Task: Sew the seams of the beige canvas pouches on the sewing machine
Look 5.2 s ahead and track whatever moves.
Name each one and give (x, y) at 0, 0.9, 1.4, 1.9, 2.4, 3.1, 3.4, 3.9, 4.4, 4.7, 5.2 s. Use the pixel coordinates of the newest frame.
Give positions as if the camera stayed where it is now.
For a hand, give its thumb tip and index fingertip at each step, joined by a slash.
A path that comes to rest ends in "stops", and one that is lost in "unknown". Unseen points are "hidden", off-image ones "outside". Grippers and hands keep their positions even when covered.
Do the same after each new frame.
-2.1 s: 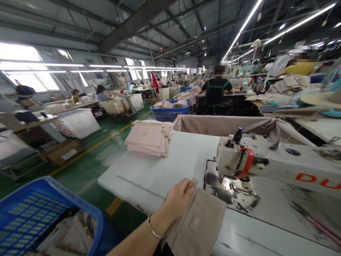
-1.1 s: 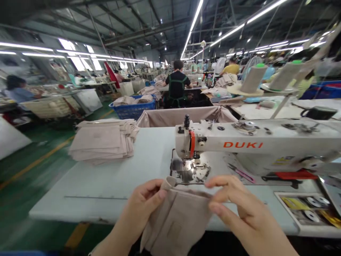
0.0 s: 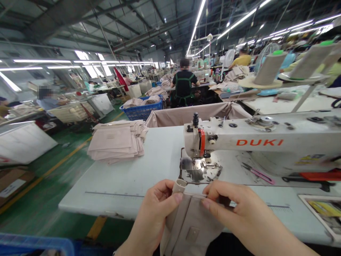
beige canvas pouch: (191, 224) (167, 166) (171, 168) (172, 171) (172, 169) (175, 168) (173, 167) (175, 161) (176, 160) (176, 160) (174, 157)
right hand: (206, 201)/(215, 212) (194, 176)/(190, 176) (199, 179)/(192, 175) (200, 181)/(193, 178) (208, 183)/(196, 178) (203, 192)/(196, 189) (202, 191)/(195, 189) (207, 183)/(199, 181) (206, 183)/(198, 179) (207, 184)/(198, 180) (205, 182)/(197, 173)

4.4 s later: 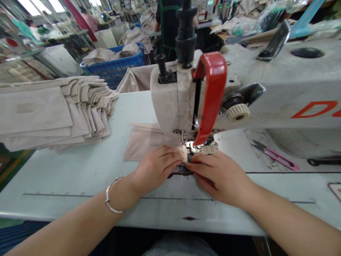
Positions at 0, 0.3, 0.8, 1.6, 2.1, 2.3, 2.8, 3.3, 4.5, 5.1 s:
beige canvas pouch: (153, 143) (154, 143) (151, 138) (150, 131) (147, 185) (151, 188) (168, 185) (164, 175) (167, 181) (164, 180)
left hand: (179, 163)/(186, 158) (181, 166)/(188, 164) (182, 158)/(187, 158) (180, 146)/(184, 146) (174, 153)/(182, 155) (175, 155)/(180, 159) (166, 160)/(163, 148) (152, 166)/(164, 168) (184, 227)/(194, 222) (180, 229)/(189, 223)
right hand: (199, 174)/(187, 169) (199, 175)/(187, 169) (197, 171)/(186, 159) (195, 166)/(187, 153) (193, 175)/(180, 161) (191, 178)/(177, 163) (195, 177)/(182, 167) (188, 168)/(186, 165) (202, 238)/(194, 233) (199, 238)/(187, 229)

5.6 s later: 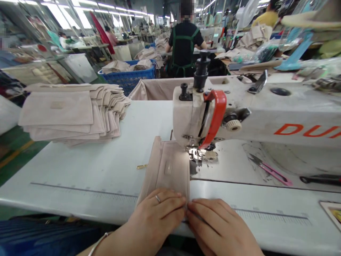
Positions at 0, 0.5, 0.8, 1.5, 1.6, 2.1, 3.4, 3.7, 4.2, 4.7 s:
beige canvas pouch: (167, 172) (168, 165) (168, 165) (168, 153) (168, 150) (168, 136) (156, 171) (157, 165) (158, 163) (158, 155)
left hand: (179, 219)/(190, 211) (179, 202)/(188, 197) (180, 205)/(189, 202) (181, 185)/(189, 185) (182, 180)/(189, 179) (183, 160)/(188, 160) (191, 202)/(194, 180) (186, 188)/(191, 175) (181, 184)/(188, 175) (183, 176)/(190, 167)
right hand: (197, 221)/(185, 216) (197, 217)/(187, 208) (197, 220)/(186, 210) (195, 202)/(184, 190) (195, 197)/(185, 185) (193, 178)/(187, 164) (198, 175)/(188, 169) (199, 173)/(190, 168) (196, 176)/(187, 173) (199, 175)/(187, 163)

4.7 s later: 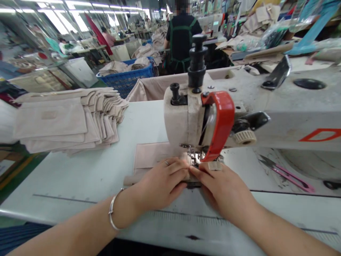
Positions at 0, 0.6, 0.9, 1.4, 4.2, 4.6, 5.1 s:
beige canvas pouch: (157, 161) (162, 139) (158, 152) (157, 150) hidden hidden hidden
beige canvas pouch: (50, 117) (50, 117) (50, 117) (50, 117) outside (141, 211) (136, 250)
left hand: (186, 184)/(192, 174) (177, 165)/(184, 161) (186, 170)/(189, 168) (188, 162)/(190, 163) outside/(7, 114) (154, 199)/(152, 175) (155, 202)/(161, 190)
right hand: (203, 181)/(190, 169) (207, 168)/(205, 167) (200, 173)/(196, 170) (199, 169)/(191, 163) (204, 181)/(194, 172) (174, 209)/(172, 195) (182, 221)/(179, 220)

